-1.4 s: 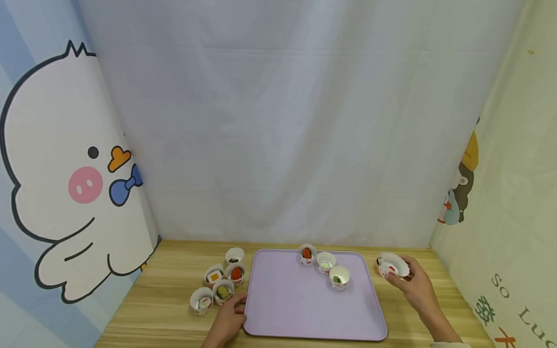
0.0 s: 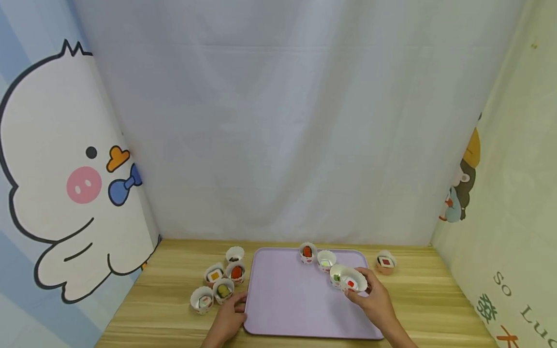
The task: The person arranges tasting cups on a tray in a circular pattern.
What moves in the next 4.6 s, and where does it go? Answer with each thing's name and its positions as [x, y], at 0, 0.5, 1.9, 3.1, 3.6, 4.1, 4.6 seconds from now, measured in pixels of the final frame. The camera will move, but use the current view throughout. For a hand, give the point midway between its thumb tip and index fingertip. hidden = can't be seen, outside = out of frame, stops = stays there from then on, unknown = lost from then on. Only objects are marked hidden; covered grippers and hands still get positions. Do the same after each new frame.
paper cup with small white sushi with bright red center: [352, 282] [346, 290] [335, 296] stops
right hand: [342, 274] [336, 281] [330, 290] [353, 269] [369, 255] [383, 243] [384, 245]

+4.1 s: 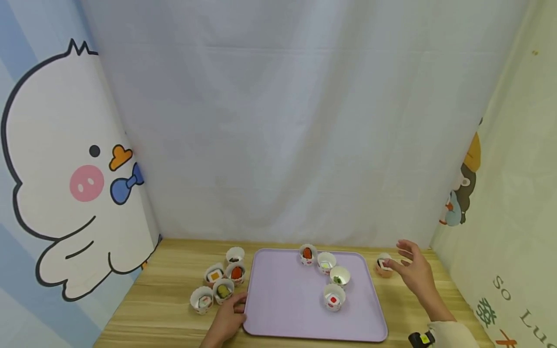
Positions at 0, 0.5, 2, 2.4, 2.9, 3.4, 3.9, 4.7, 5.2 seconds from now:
pink paper cup with square sushi with dark red center: [384, 265] [384, 265] [386, 265] [389, 265] [393, 264] [389, 271] [380, 284] [356, 310] [342, 317]
right hand: [383, 245] [384, 248] [375, 259] [377, 258] [380, 257] [377, 264] [366, 274] [343, 300] [329, 307]

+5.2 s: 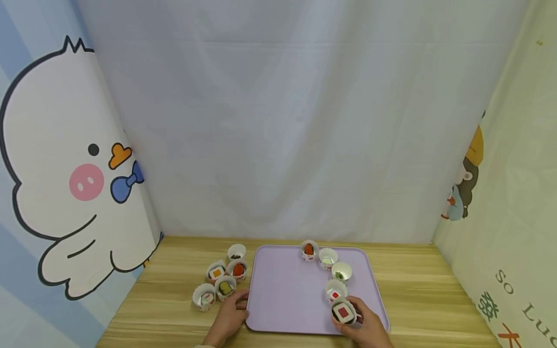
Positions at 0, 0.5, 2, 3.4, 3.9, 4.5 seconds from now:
pink paper cup with square sushi with dark red center: [344, 312] [335, 315] [327, 313] stops
right hand: [331, 303] [322, 307] [319, 307] [361, 280] [370, 280] [372, 287]

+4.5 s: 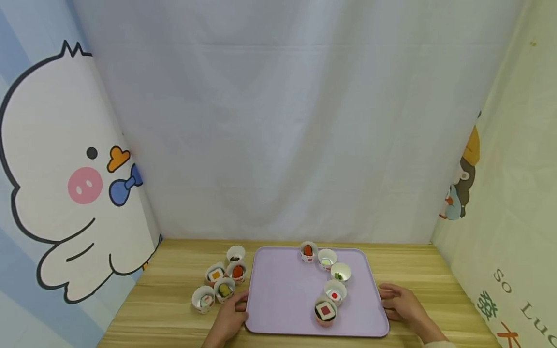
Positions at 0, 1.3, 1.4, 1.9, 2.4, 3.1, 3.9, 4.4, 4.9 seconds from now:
paper cup with pale pink and white sushi: [204, 299] [204, 299] [204, 299] [204, 299] [204, 299] [203, 299] [201, 301] [190, 297] [203, 287]
left hand: [246, 296] [247, 295] [245, 294] [219, 282] [207, 279] [207, 287] [206, 292] [197, 287] [208, 277]

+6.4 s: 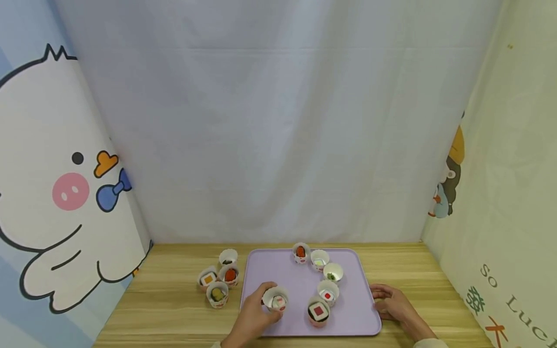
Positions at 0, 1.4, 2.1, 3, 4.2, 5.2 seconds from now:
paper cup with pale pink and white sushi: [276, 301] [294, 308] stops
left hand: [276, 292] [292, 300] [280, 297] [240, 280] [210, 288] [224, 287]

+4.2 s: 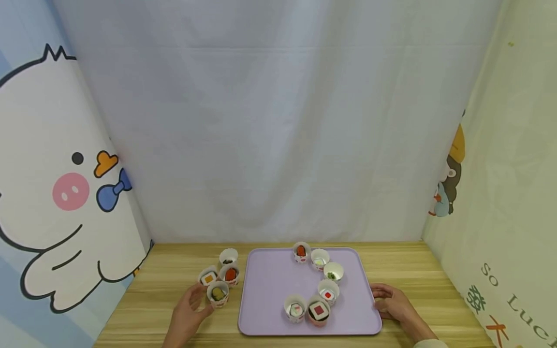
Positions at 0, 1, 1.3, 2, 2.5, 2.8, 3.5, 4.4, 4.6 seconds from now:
paper cup with yellow-green sushi: [218, 294] [224, 294] [223, 294] [220, 297] [224, 289] [233, 285] [262, 286] [276, 294] [276, 293]
left hand: [210, 288] [224, 286] [226, 285] [224, 287] [227, 280] [237, 277] [264, 280] [275, 287] [276, 287]

